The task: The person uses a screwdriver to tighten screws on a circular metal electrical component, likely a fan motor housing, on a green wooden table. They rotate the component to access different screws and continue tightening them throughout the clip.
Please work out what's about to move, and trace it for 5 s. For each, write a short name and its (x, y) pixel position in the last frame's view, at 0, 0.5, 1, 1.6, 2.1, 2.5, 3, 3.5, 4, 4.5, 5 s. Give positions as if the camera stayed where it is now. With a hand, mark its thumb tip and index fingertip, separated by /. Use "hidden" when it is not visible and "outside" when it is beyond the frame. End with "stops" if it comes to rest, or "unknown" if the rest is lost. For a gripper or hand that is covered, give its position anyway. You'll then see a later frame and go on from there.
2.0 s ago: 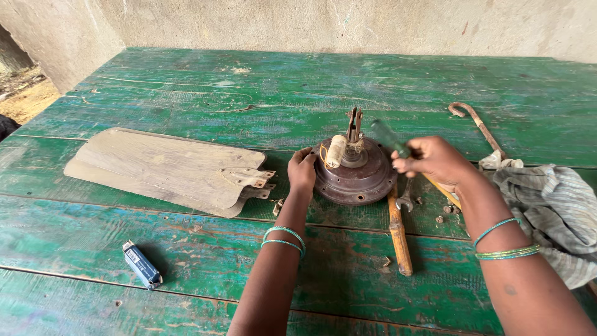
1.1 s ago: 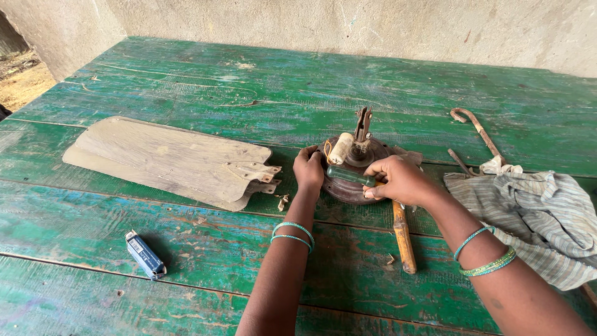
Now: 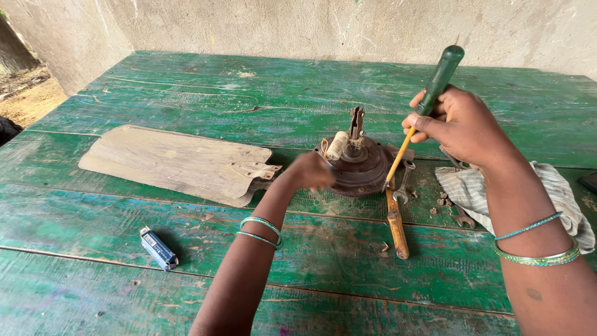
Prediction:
screwdriver with green handle and yellow shaft: (420, 119) (415, 122) (408, 124) (405, 124) (407, 125) (408, 125) (408, 125) (402, 127) (387, 129) (402, 129) (412, 131)
left hand: (330, 180)/(326, 183) (361, 196)/(360, 186) (361, 199)/(360, 187) (362, 199)/(361, 186) (362, 199)/(361, 188) (362, 199)/(361, 186) (362, 199)/(361, 188) (362, 200)/(361, 189) (365, 203)/(359, 197) (370, 200)/(363, 196) (371, 202)/(365, 195)
right hand: (412, 119)/(414, 106) (412, 121)/(410, 111) (402, 124)/(400, 117) (400, 124)/(398, 116) (403, 123)/(399, 116) (405, 124)/(400, 115) (405, 125)/(400, 115) (399, 127)/(393, 122) (381, 129)/(380, 130) (412, 82)/(408, 49) (441, 57)/(431, 58)

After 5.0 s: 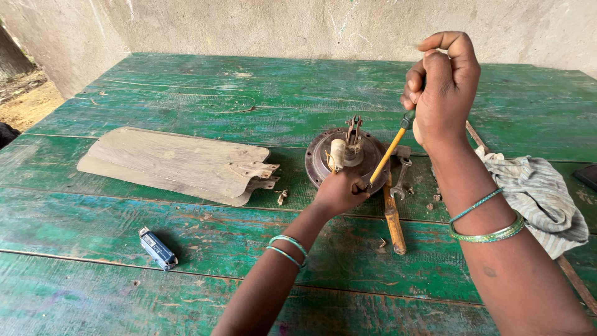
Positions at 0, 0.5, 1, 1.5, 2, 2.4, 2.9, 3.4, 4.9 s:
screwdriver with green handle and yellow shaft: (405, 126) (409, 124) (397, 122) (392, 123) (381, 124) (388, 114) (385, 117) (403, 112) (382, 114)
left hand: (367, 197)/(361, 191) (306, 174)/(299, 160) (315, 144)/(307, 156) (313, 144)/(305, 154) (312, 144)/(306, 158) (311, 144)/(307, 158) (312, 144)/(306, 156) (313, 145)/(306, 159) (363, 187)/(314, 150)
right hand: (432, 52)/(422, 53) (439, 54)/(432, 56) (415, 54)/(407, 54) (401, 72)/(386, 67) (389, 62)/(375, 72) (404, 54)/(391, 56) (387, 86)/(386, 66) (409, 74)/(418, 57) (386, 79)/(391, 61)

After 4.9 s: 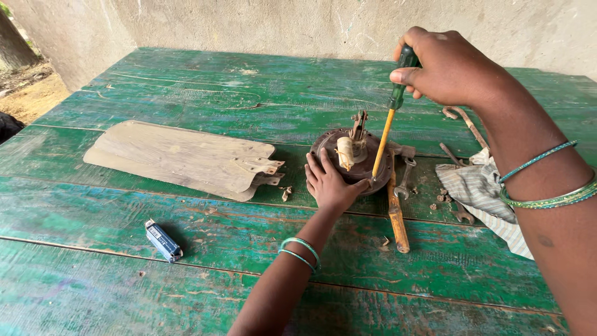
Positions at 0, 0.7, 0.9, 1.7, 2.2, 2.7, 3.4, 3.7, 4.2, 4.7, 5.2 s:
screwdriver with green handle and yellow shaft: (392, 111) (394, 116) (394, 120) (400, 116) (392, 124) (414, 117) (404, 118) (396, 122) (390, 122) stops
left hand: (368, 185)/(321, 147) (362, 193)/(319, 143) (363, 194)/(318, 143) (361, 196)/(317, 142) (358, 195)/(317, 141) (359, 195)/(317, 141) (359, 199)/(319, 139) (359, 199)/(319, 140) (349, 180)/(322, 142) stops
right hand: (397, 76)/(403, 58) (395, 80)/(399, 67) (403, 88)/(396, 73) (409, 76)/(417, 60) (402, 95)/(395, 82) (423, 79)/(439, 87) (408, 86)/(406, 76) (405, 99)/(397, 92) (405, 96)/(395, 97) (389, 93)/(393, 87) (396, 102)/(387, 92)

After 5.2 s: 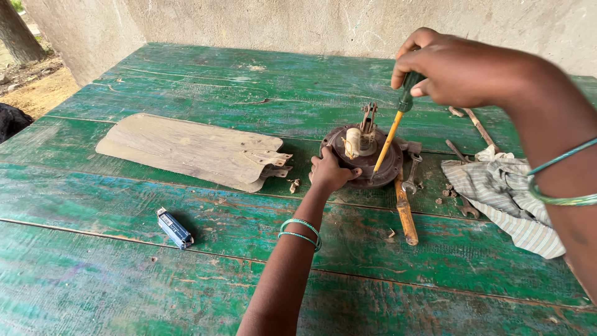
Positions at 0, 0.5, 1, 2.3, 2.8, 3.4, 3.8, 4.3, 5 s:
screwdriver with green handle and yellow shaft: (400, 113) (407, 111) (409, 110) (424, 109) (412, 109) (421, 110) (410, 108) stops
left hand: (361, 174)/(327, 148) (364, 175)/(329, 155) (366, 174)/(329, 156) (370, 183)/(333, 133) (371, 183)/(334, 134) (371, 180)/(334, 134) stops
right hand: (408, 97)/(399, 87) (416, 85)/(430, 68) (415, 82)/(419, 64) (426, 71)/(458, 58) (417, 90)/(415, 61) (421, 80)/(439, 62) (412, 87)/(430, 68) (417, 90)/(416, 74) (416, 95)/(412, 84)

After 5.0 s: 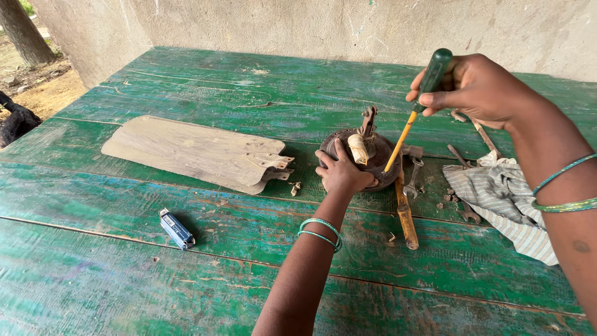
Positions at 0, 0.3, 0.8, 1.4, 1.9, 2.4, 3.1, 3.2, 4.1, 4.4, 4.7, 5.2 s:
screwdriver with green handle and yellow shaft: (414, 113) (419, 110) (420, 109) (423, 109) (411, 107) (426, 111) (427, 109) (422, 109) (425, 108) (428, 106) (433, 105) (482, 80)
right hand: (419, 99)/(415, 88) (411, 95)/(419, 82) (407, 99)/(421, 98) (400, 111)/(415, 106) (402, 116)/(406, 111) (411, 121)/(411, 118) (403, 123)/(416, 121) (410, 125)/(409, 121) (411, 125)/(414, 124) (407, 120)/(418, 123) (409, 117)/(423, 123) (456, 87)/(464, 98)

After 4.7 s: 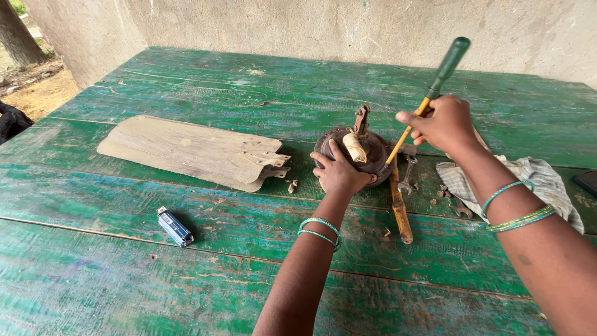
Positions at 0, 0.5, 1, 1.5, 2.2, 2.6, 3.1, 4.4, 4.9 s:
screwdriver with green handle and yellow shaft: (424, 104) (471, 79) (446, 161) (430, 172) stops
round brown fan motor housing: (354, 157) (355, 158) (356, 156) (356, 156) (356, 156) (358, 155) (356, 146) stops
left hand: (374, 180)/(327, 139) (374, 179)/(329, 138) (372, 174)/(363, 176) (380, 179)/(380, 180) (307, 125)/(310, 133) (319, 134)/(323, 135) (308, 127)/(316, 129) (309, 133)/(314, 130) (312, 133)/(316, 132)
right hand: (402, 116)/(416, 122) (447, 87)/(455, 97) (427, 149)/(438, 160) (413, 161)/(434, 172) (399, 136)/(409, 149) (387, 144)/(386, 150) (387, 137)/(386, 132) (384, 133)/(389, 126) (391, 139)/(391, 132)

